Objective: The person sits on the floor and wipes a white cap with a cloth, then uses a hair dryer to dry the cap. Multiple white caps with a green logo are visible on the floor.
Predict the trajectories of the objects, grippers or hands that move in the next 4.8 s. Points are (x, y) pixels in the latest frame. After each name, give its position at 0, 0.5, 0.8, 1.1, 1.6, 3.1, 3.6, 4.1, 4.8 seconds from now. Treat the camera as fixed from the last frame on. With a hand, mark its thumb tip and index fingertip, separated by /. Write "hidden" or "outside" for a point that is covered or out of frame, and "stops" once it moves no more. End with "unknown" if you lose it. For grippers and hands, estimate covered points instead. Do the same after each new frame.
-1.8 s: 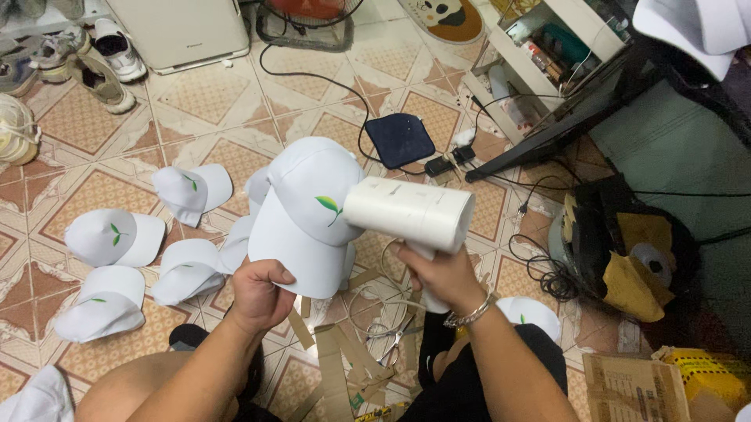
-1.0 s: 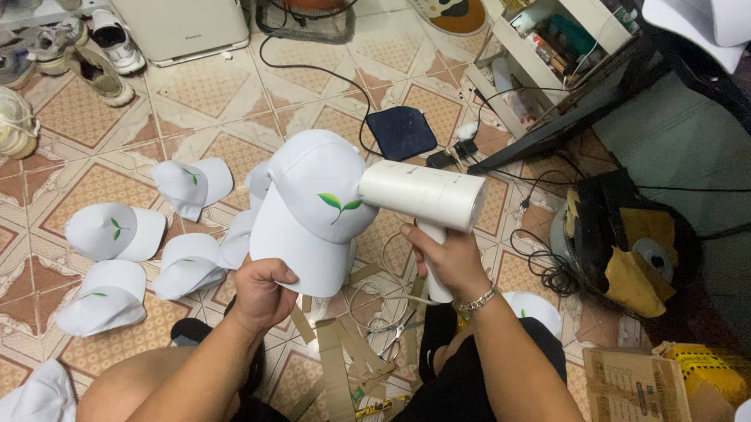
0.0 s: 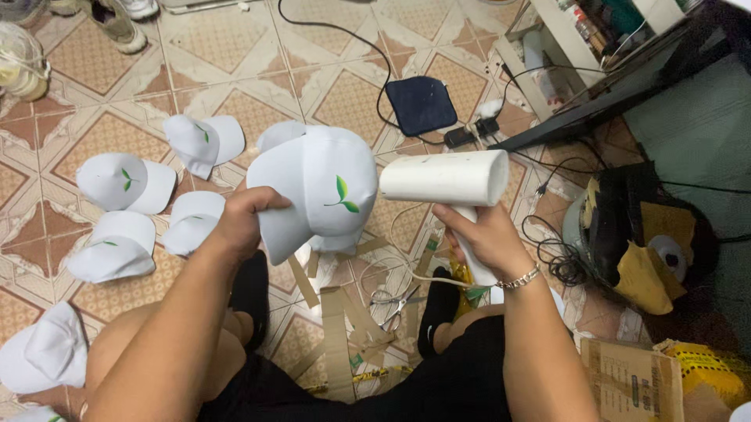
white cap with green sprout logo and plush stuffing: (317, 190) (312, 193) (310, 191) (310, 192) (310, 189) (313, 175) (396, 183) (380, 196) (301, 128)
white handheld garment steamer: (447, 182) (427, 178) (427, 178) (422, 182) (409, 197) (432, 177) (496, 152) (475, 151) (464, 158)
left hand: (275, 201)/(290, 174) (277, 217)/(300, 182) (274, 223)/(297, 192) (279, 225)/(294, 192) (279, 222)/(301, 191) (276, 213)/(302, 179) (346, 271)/(364, 227) (325, 215)/(330, 190) (287, 170)/(297, 177)
right hand: (436, 208)/(440, 198) (415, 212)/(420, 205) (414, 215)/(418, 206) (408, 219)/(415, 207) (409, 228)/(414, 207) (417, 209)/(422, 203) (471, 163)/(437, 156) (454, 172)/(422, 166) (443, 185)/(443, 187)

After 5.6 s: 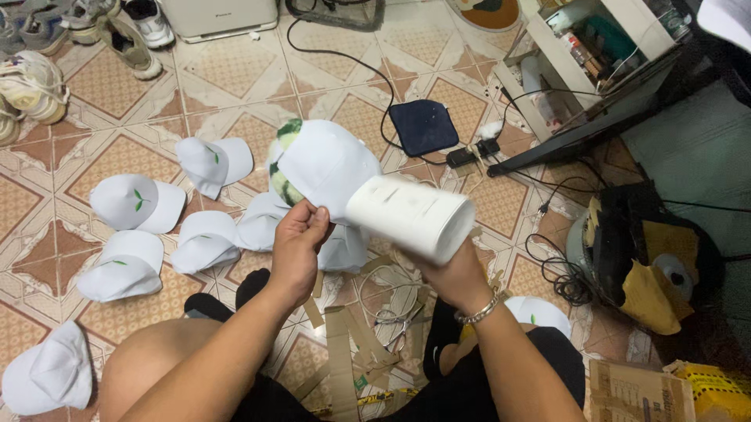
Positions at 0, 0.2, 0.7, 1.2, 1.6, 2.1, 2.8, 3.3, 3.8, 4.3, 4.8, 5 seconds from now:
white cap with green sprout logo and plush stuffing: (324, 169) (328, 165) (324, 170) (325, 167) (323, 169) (322, 168) (326, 173) (338, 187) (340, 199) stops
white handheld garment steamer: (412, 218) (418, 218) (414, 220) (424, 214) (416, 222) (411, 225) (424, 214) (415, 229) (413, 228) (407, 234) (417, 222) (408, 230)
left hand: (327, 207)/(333, 214) (325, 211)/(330, 222) (327, 210)/(327, 222) (324, 211)/(323, 223) (323, 211)/(321, 225) (322, 212)/(321, 224) (324, 215)/(325, 227) (322, 215)/(335, 203) (327, 220)/(345, 212) (329, 224)/(347, 220) stops

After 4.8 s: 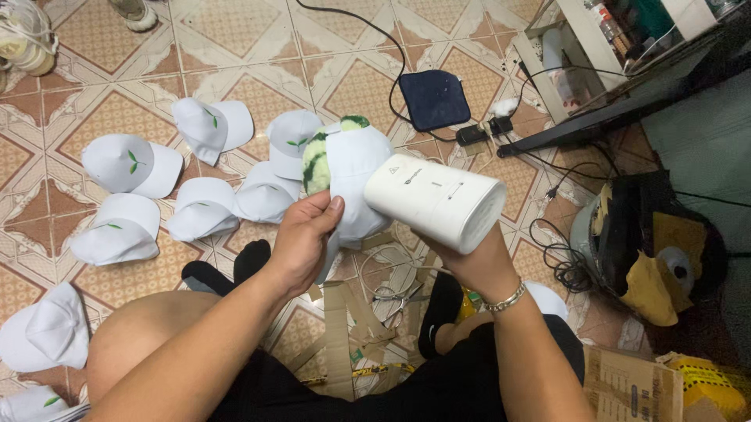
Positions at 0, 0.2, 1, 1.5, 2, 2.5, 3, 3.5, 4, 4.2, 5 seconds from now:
white handheld garment steamer: (435, 202) (426, 211) (424, 216) (456, 201) (435, 204) (433, 204) (431, 205) (436, 199) (456, 192) (470, 190) (432, 211)
left hand: (341, 200)/(360, 201) (338, 199)/(359, 198) (338, 199)/(358, 200) (352, 202)/(366, 187) (350, 198)/(371, 188) (349, 196)/(373, 187) (360, 206)/(378, 193) (333, 187)/(369, 189) (337, 185)/(353, 184) (331, 183)/(355, 187) (340, 198)/(358, 195)
right hand: (416, 239)/(419, 209) (416, 242)/(419, 208) (418, 249)/(416, 223) (463, 231)/(438, 229) (453, 227)/(424, 249) (452, 228)/(422, 251) (448, 226)/(422, 253) (456, 221)/(427, 244) (476, 212)/(444, 241) (469, 222)/(444, 229) (412, 243)/(413, 234)

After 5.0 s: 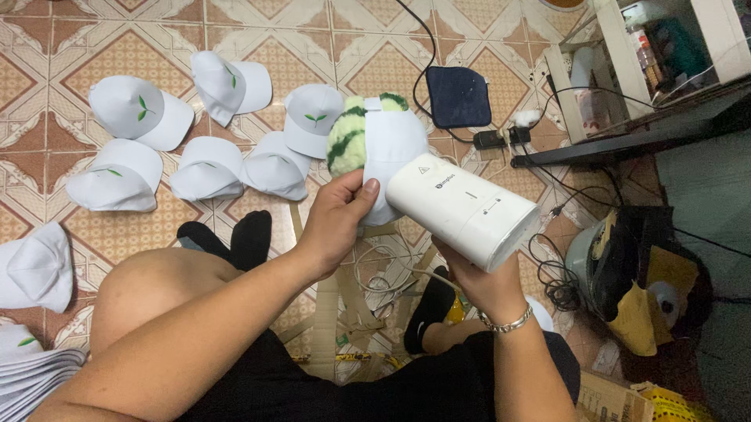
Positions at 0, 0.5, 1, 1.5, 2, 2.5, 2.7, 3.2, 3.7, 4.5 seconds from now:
white handheld garment steamer: (464, 211) (458, 209) (455, 207) (460, 201) (457, 204) (449, 203) stops

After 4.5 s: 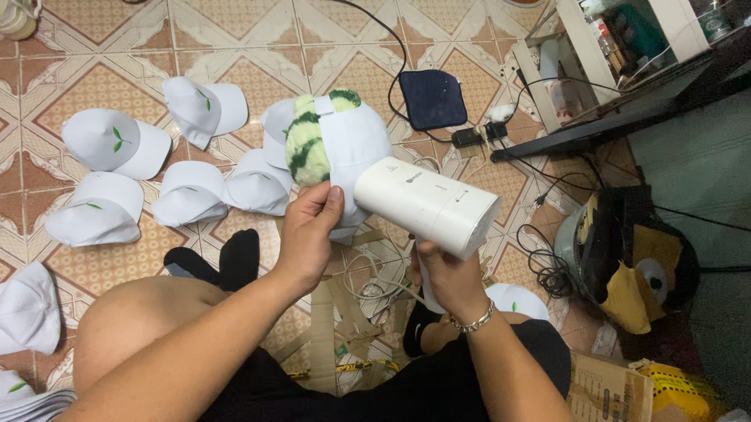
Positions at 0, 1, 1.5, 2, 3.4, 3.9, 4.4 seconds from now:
white cap with green sprout logo and plush stuffing: (344, 155) (357, 168) (352, 167) (349, 166) (347, 157) stops
white handheld garment steamer: (426, 206) (484, 184) (484, 191) (482, 198) (433, 201) (418, 207) (422, 213)
left hand: (338, 190)/(355, 190) (324, 175)/(347, 175) (340, 177)/(350, 178) (344, 182)/(348, 178) (343, 191)/(357, 194) (335, 187)/(354, 191) (337, 190)/(355, 195)
right hand: (422, 244)/(416, 238) (504, 207)/(455, 213) (538, 217)/(453, 231) (551, 225)/(455, 243) (422, 235)/(421, 234) (406, 242)/(412, 238) (412, 248)/(416, 243)

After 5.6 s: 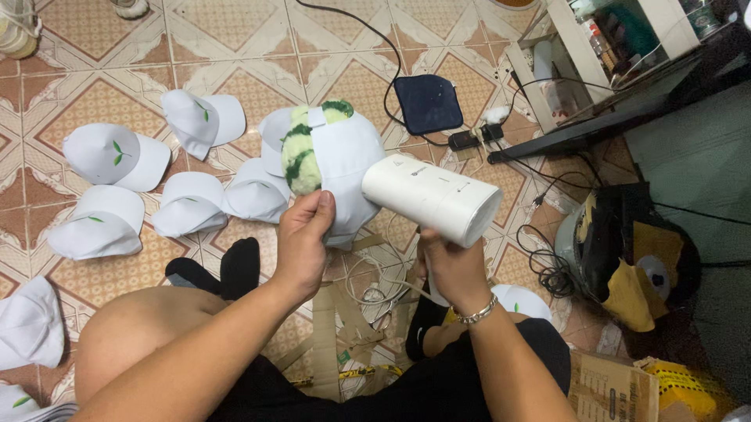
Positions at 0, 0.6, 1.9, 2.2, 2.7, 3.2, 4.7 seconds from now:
white cap with green sprout logo and plush stuffing: (339, 166) (339, 168) (338, 169) (338, 173) (338, 172) (337, 172) (324, 263)
white handheld garment steamer: (432, 199) (417, 212) (412, 216) (427, 203) (417, 211) (410, 219) (464, 164)
left hand: (327, 194)/(348, 202) (325, 196)/(347, 203) (321, 193)/(345, 199) (320, 193)/(346, 198) (326, 194)/(350, 199) (327, 197)/(348, 196) (306, 231)/(314, 239)
right hand: (422, 231)/(422, 232) (404, 245)/(407, 243) (400, 247)/(408, 241) (413, 233)/(418, 231) (406, 242)/(414, 233) (402, 250)/(410, 243) (445, 205)/(438, 185)

